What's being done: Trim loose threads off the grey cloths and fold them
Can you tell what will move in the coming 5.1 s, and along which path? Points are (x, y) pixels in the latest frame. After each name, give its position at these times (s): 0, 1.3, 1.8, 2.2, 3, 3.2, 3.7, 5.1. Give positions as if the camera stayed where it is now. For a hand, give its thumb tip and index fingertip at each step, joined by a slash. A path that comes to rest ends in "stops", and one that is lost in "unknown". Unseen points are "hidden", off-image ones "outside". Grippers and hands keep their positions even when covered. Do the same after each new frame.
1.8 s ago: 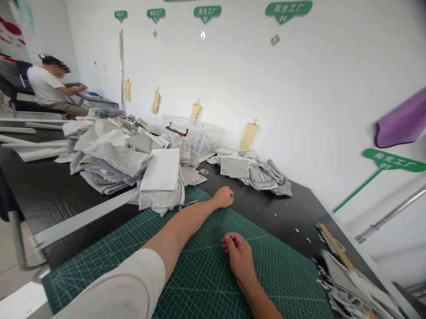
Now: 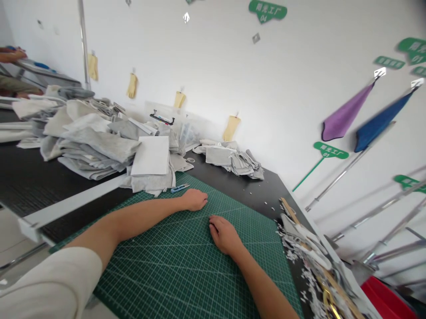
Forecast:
blue thread snips: (180, 188) (180, 188) (180, 188) (180, 188) (180, 188) (180, 188) (184, 186) (207, 188)
left hand: (207, 201)/(204, 201) (207, 201)/(203, 200) (206, 201)/(203, 201) (206, 201)/(203, 201) (207, 201)/(204, 200) (205, 201)/(201, 199) (181, 191)/(180, 194) (202, 190)/(199, 196)
right hand: (212, 227)/(207, 223) (222, 226)/(218, 223) (222, 227)/(218, 223) (222, 226)/(217, 223) (221, 226)/(218, 223) (221, 226)/(218, 223) (221, 226)/(218, 222) (203, 194)/(198, 201)

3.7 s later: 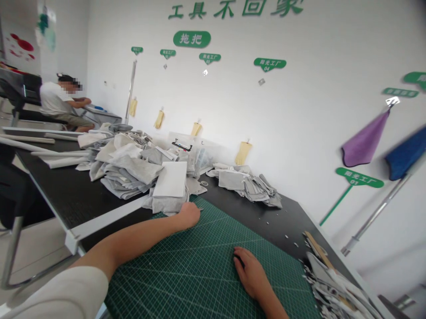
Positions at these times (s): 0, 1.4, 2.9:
blue thread snips: (199, 210) (221, 213) (213, 221)
left hand: (196, 215)/(195, 217) (217, 215)/(213, 222) (216, 223)/(207, 220)
right hand: (237, 258)/(233, 253) (218, 219)/(212, 227) (223, 207)/(223, 211)

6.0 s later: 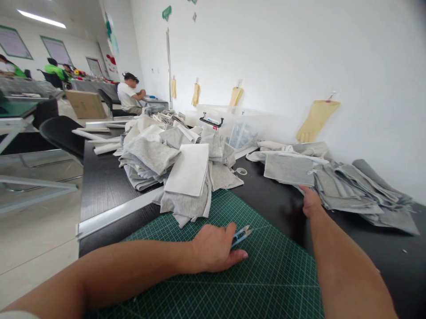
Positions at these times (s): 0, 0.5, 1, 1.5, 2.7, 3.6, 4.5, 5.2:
folded grey cloth: (290, 169) (290, 169) (290, 169) (290, 169) (290, 169) (280, 168) (263, 214) (348, 274)

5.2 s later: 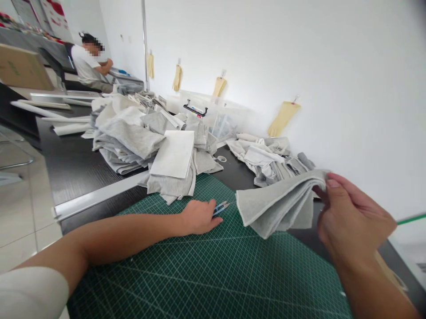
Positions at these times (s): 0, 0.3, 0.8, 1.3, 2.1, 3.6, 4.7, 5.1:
blue thread snips: (220, 208) (220, 211) hidden hidden (216, 219) stops
folded grey cloth: (280, 204) (308, 236) outside hidden hidden hidden hidden hidden
left hand: (222, 219)/(213, 208) (227, 229)/(219, 203) (260, 254)/(270, 229) (296, 235)/(324, 227) unknown
right hand: (328, 180)/(333, 172) (416, 199)/(391, 187) outside unknown

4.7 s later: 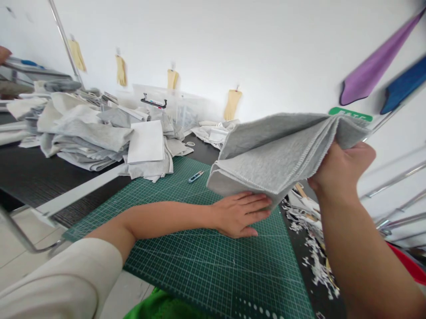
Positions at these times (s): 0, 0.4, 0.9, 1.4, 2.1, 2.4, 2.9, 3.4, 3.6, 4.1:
folded grey cloth: (276, 158) (280, 161) (286, 158) (264, 164) (227, 132) (210, 103) (173, 84) (175, 84) (172, 81) (181, 86)
small clump of white thread scraps: hidden hidden hidden hidden hidden hidden (228, 180) (228, 180) (244, 181) (270, 186)
left hand: (255, 239)/(265, 220) (254, 240)/(260, 224) (246, 208)/(244, 186) (230, 157)/(235, 141) (189, 122)/(187, 126) (170, 107)/(172, 115) (140, 100)/(141, 114) (142, 102)/(141, 115) (140, 102)/(139, 117) (148, 105)/(143, 110)
right hand: (318, 132)/(323, 147) (317, 133)/(319, 148) (324, 135)/(330, 146) (309, 140)/(307, 141) (231, 207)/(228, 204) (230, 226)/(222, 225) (195, 211)/(199, 193) (206, 185)/(208, 175) (222, 183)/(227, 177) (271, 196)/(277, 193)

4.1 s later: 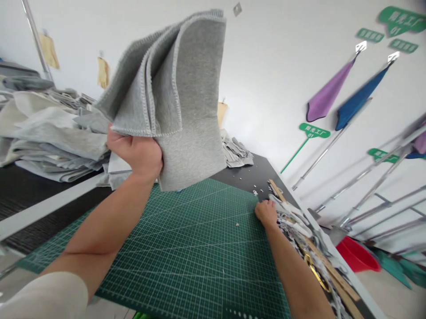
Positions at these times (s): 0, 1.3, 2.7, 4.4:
folded grey cloth: (176, 102) (201, 128) (261, 209) (247, 213)
left hand: (143, 117)/(138, 122) (169, 129)/(170, 134) (239, 213)/(243, 199) (249, 218)/(257, 200)
right hand: (256, 202)/(261, 198) (260, 219)/(268, 208) (248, 221)/(250, 200) (257, 216)/(247, 225)

